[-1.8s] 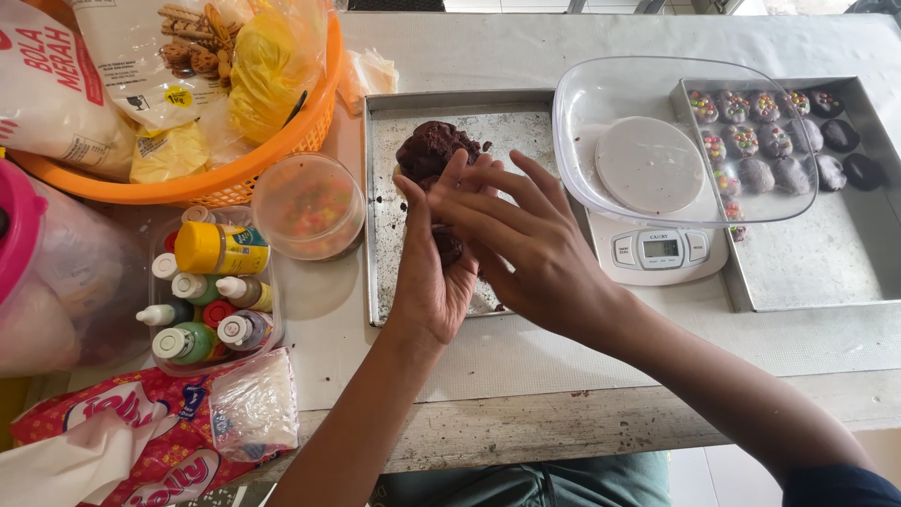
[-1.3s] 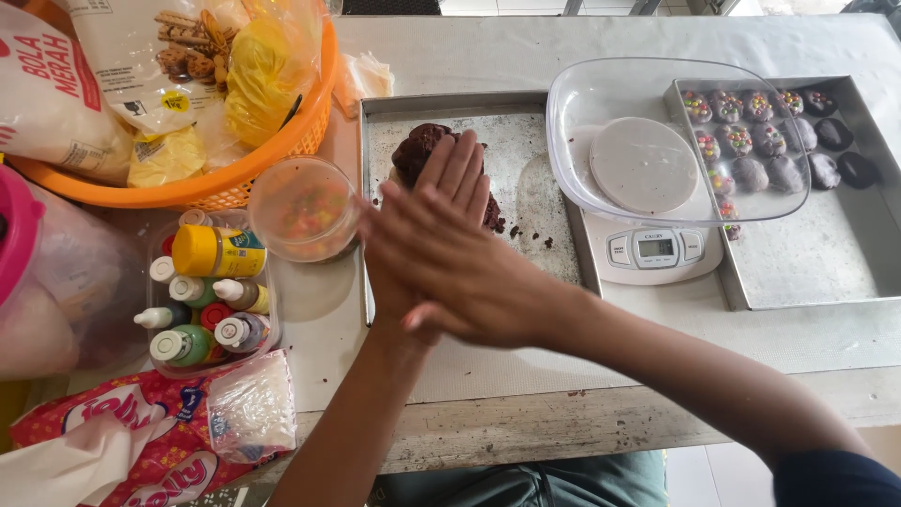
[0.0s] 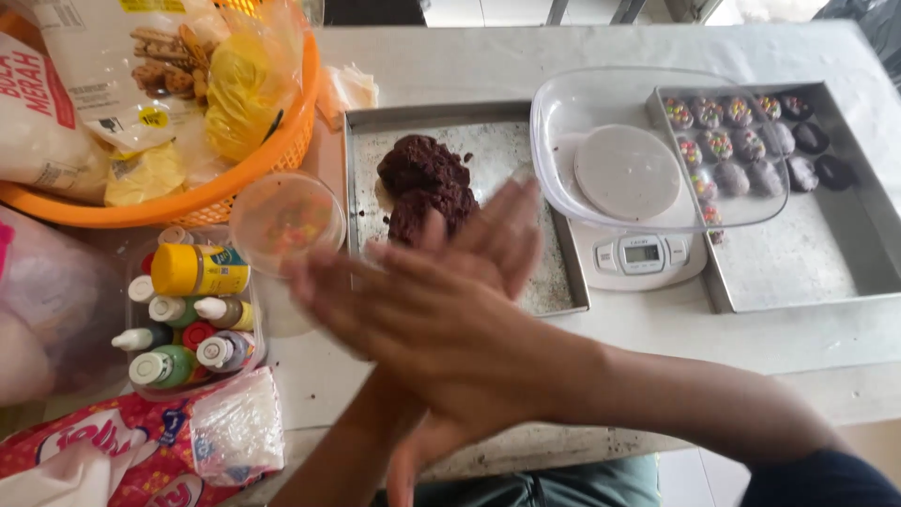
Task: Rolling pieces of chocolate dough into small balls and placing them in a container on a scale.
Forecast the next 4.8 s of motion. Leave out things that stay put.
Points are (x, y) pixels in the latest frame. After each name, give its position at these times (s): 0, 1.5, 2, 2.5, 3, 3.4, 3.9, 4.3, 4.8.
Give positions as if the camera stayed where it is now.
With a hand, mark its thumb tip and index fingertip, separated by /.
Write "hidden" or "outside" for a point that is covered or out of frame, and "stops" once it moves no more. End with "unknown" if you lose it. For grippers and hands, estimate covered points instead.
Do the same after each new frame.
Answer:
smooth chocolate dough ball: hidden hidden (425, 253) (458, 240) (651, 124) (643, 150) (631, 158) stops
left hand: (413, 200)/(484, 164) (380, 195)/(448, 154) (392, 175)/(449, 157) (405, 164)/(474, 138) (397, 175)/(428, 151) (398, 179)/(426, 169) (387, 184)/(411, 193) stops
right hand: (410, 489)/(318, 268) (417, 414)/(336, 250) (435, 248)/(406, 122) (463, 262)/(445, 217) (649, 146)/(652, 116) (641, 163)/(638, 145) (644, 155)/(650, 122) stops

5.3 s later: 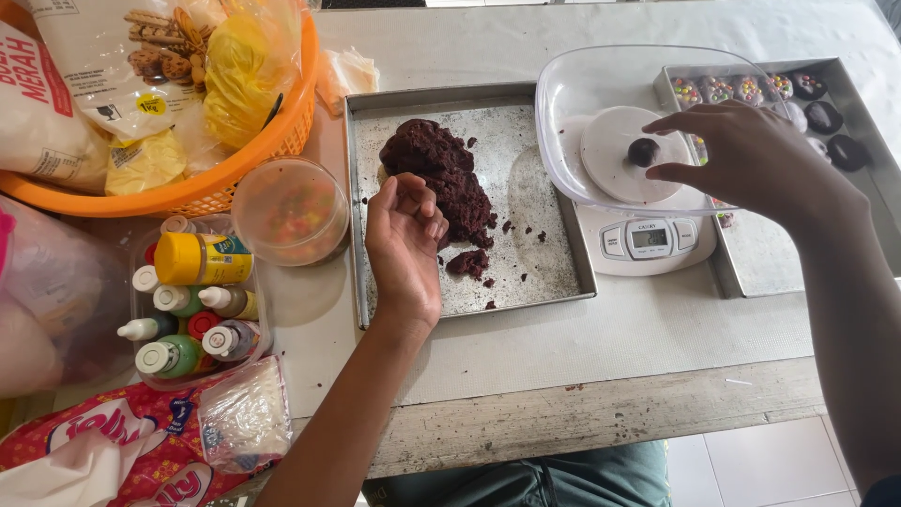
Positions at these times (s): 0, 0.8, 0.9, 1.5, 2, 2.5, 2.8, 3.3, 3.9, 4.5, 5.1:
smooth chocolate dough ball: (642, 152) (557, 276) (559, 279) hidden hidden hidden hidden hidden hidden hidden hidden
small rough lump of chocolate dough: (469, 263) (469, 263) (469, 263) (473, 260) (485, 269) (469, 244) (418, 238) (406, 233) (393, 229) (399, 233) (411, 231)
left hand: (391, 184)/(419, 194) (374, 187)/(407, 194) (363, 190)/(405, 194) (317, 191)/(395, 180) (315, 192)/(396, 180) (368, 184)/(430, 155) (384, 172)/(443, 156) (387, 173)/(387, 148) (323, 176)/(402, 144) (354, 181)/(408, 152) (399, 175)/(444, 157)
right hand: (651, 177)/(647, 135) (584, 291)/(556, 271) (604, 288)/(556, 269) (512, 277)/(457, 271) (504, 300)/(470, 287) (493, 252)/(469, 249) (467, 227)/(432, 214) (459, 244)/(452, 189) (458, 226)/(461, 204) (471, 221)/(462, 186) (446, 243)/(415, 228)

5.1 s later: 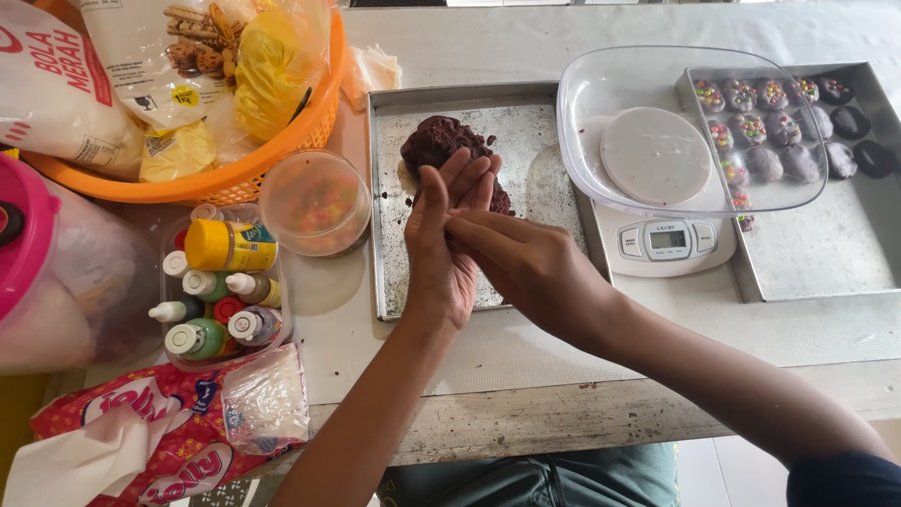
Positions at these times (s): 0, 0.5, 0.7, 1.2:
left hand: (422, 170)/(465, 154) (398, 181)/(463, 161) (398, 176)/(458, 154) (393, 177)/(448, 140)
right hand: (467, 238)/(436, 222) (423, 323)/(438, 177) (463, 238)/(462, 189) (439, 280)/(430, 201)

